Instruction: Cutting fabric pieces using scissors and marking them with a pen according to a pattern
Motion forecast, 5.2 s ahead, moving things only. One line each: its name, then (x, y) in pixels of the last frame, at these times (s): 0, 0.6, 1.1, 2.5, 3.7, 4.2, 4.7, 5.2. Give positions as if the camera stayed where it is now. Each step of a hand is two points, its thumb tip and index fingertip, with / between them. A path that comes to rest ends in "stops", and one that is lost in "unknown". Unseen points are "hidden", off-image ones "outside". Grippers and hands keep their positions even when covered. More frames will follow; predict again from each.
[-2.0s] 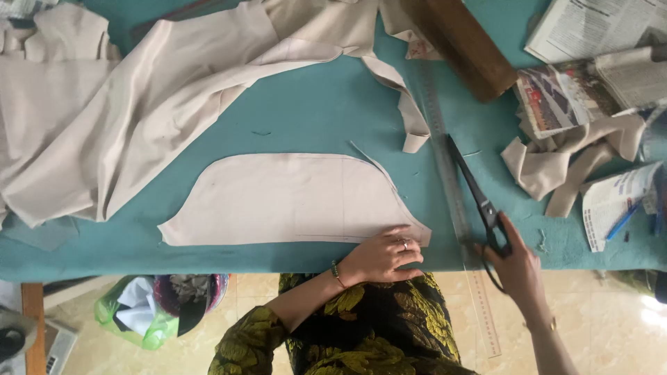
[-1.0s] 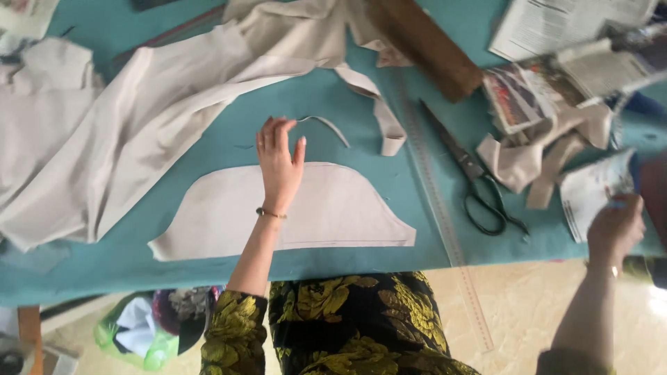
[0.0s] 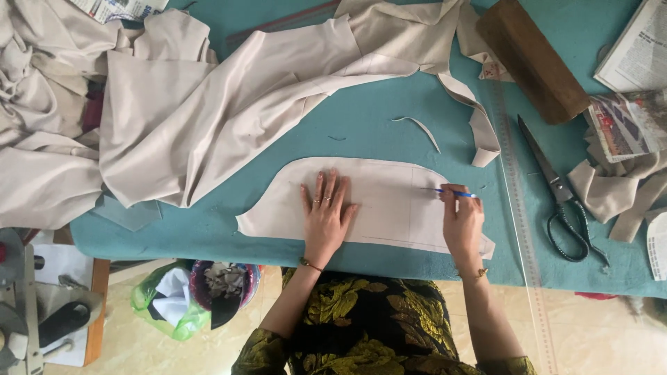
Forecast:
blue pen: (452, 193) (459, 195) (625, 239) hidden hidden hidden hidden hidden
cream fabric sleeve piece: (363, 203) (364, 204) (376, 209) (347, 207) (350, 207) (353, 212) (363, 210) (366, 209)
left hand: (358, 205)/(347, 178) (356, 205)/(346, 178) (357, 207)/(352, 182) (240, 217)/(235, 218) (237, 213)/(230, 211) (322, 178)/(317, 167) (344, 171)/(341, 171) (358, 169)/(357, 169)
right hand: (449, 191)/(442, 188) (445, 188)/(440, 188) (611, 242)/(612, 245) (467, 236)/(476, 229) (476, 238)/(487, 227) (410, 195)/(414, 185) (391, 172)/(396, 170) (376, 172)/(380, 169)

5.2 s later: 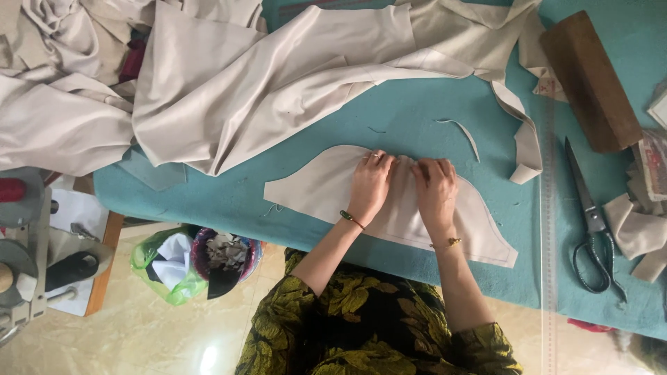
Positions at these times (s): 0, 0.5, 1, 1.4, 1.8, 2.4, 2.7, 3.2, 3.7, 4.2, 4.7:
cream fabric sleeve piece: (398, 204) (401, 205) (405, 205) (403, 203) (410, 203) (401, 202) (389, 201) (387, 202) (390, 203) (394, 199) (428, 196)
left hand: (394, 163)/(393, 163) (404, 169)/(407, 167) (415, 177)/(411, 161) (416, 170)/(414, 160) (417, 174)/(414, 169) (401, 183)/(410, 162) (384, 180)/(369, 151) (375, 170)/(371, 159) (381, 178)/(386, 168) (349, 169)/(341, 154) (323, 146)/(317, 151)
right hand: (414, 169)/(418, 166) (414, 174)/(415, 164) (427, 182)/(439, 170) (417, 172)/(422, 169) (448, 193)/(459, 188) (412, 181)/(412, 160) (401, 173)/(397, 161) (396, 177)/(386, 165) (392, 174)/(389, 166) (438, 177)/(445, 167) (546, 237)/(551, 232)

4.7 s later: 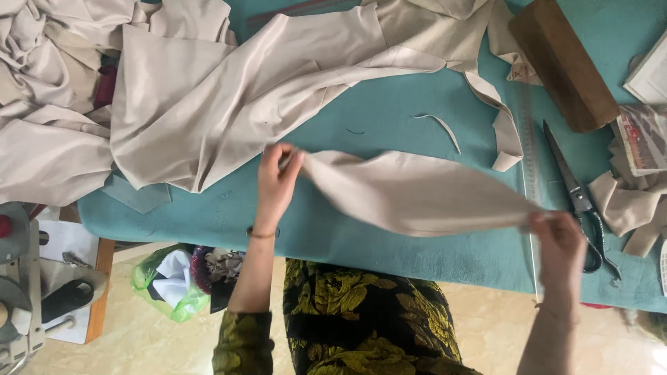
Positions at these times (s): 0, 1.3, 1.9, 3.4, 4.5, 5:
large black tailor's scissors: (579, 198) (579, 198) (584, 200) (510, 200) (462, 141) (469, 125)
cream fabric sleeve piece: (412, 194) (421, 207) (418, 204) (411, 210) (410, 196) (404, 194)
left hand: (302, 154)/(297, 159) (348, 180)/(338, 157) (472, 227)/(471, 189) (416, 155)/(411, 165) (416, 161)/(413, 166) (416, 162)/(412, 165)
right hand: (534, 222)/(538, 217) (582, 265)/(610, 255) (589, 257)/(610, 231) (537, 208)/(497, 210) (468, 148)/(443, 136) (476, 139)/(445, 121)

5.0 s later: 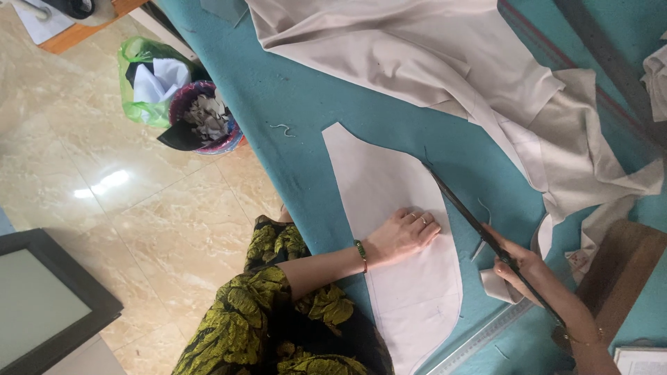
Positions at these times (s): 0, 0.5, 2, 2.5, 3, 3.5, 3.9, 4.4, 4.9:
large black tailor's scissors: (498, 250) (499, 228) (502, 197) (502, 196) (493, 191) (490, 193) (490, 193) (516, 260) (450, 359)
left hand: (435, 230)/(430, 229) (436, 230)/(434, 227) (433, 232)/(433, 227) (431, 230)/(432, 227) (433, 230)/(432, 227) (433, 232)/(432, 228) (433, 231)/(432, 228) (433, 233)/(444, 224) (405, 204)/(407, 188)
right hand: (491, 266)/(486, 227) (497, 240)/(479, 210) (494, 224)/(478, 180) (506, 217)/(479, 182) (491, 211)/(464, 177) (484, 210)/(460, 178) (486, 210)/(461, 177) (535, 276)/(497, 274) outside/(428, 360)

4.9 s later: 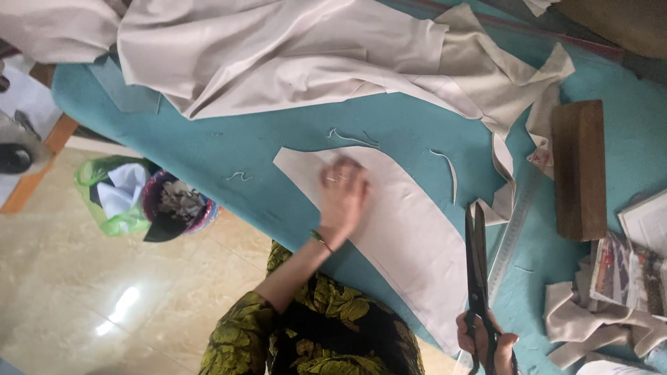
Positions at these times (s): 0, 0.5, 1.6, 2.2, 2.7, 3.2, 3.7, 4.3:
large black tailor's scissors: (478, 297) (466, 283) (461, 200) (466, 196) (470, 199) (495, 340) (452, 373) outside
left hand: (370, 185)/(365, 171) (410, 205)/(409, 201) (410, 212)/(406, 208) (411, 211)/(406, 207) (411, 209)/(406, 208) (402, 173)/(392, 177) (449, 309)/(450, 295) (436, 312)/(436, 314)
right hand: (512, 329)/(464, 308) (494, 306)/(457, 286) (478, 207)/(450, 193) (471, 210)/(448, 183) (471, 214)/(453, 183) (516, 368)/(477, 341) outside/(434, 365) outside/(424, 361)

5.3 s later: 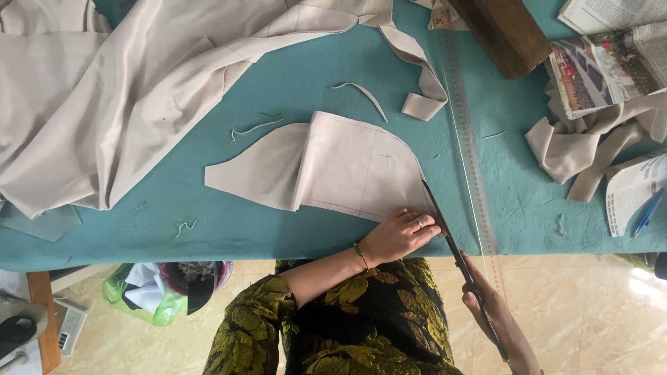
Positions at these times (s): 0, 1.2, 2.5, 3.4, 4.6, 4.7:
large black tailor's scissors: (459, 258) (444, 247) (456, 232) (458, 203) (467, 189) (467, 190)
right hand: (465, 293)/(463, 254) (447, 269)/(440, 235) (461, 248)/(448, 218) (466, 228)/(451, 197) (481, 209)/(455, 186) (482, 210)/(452, 187)

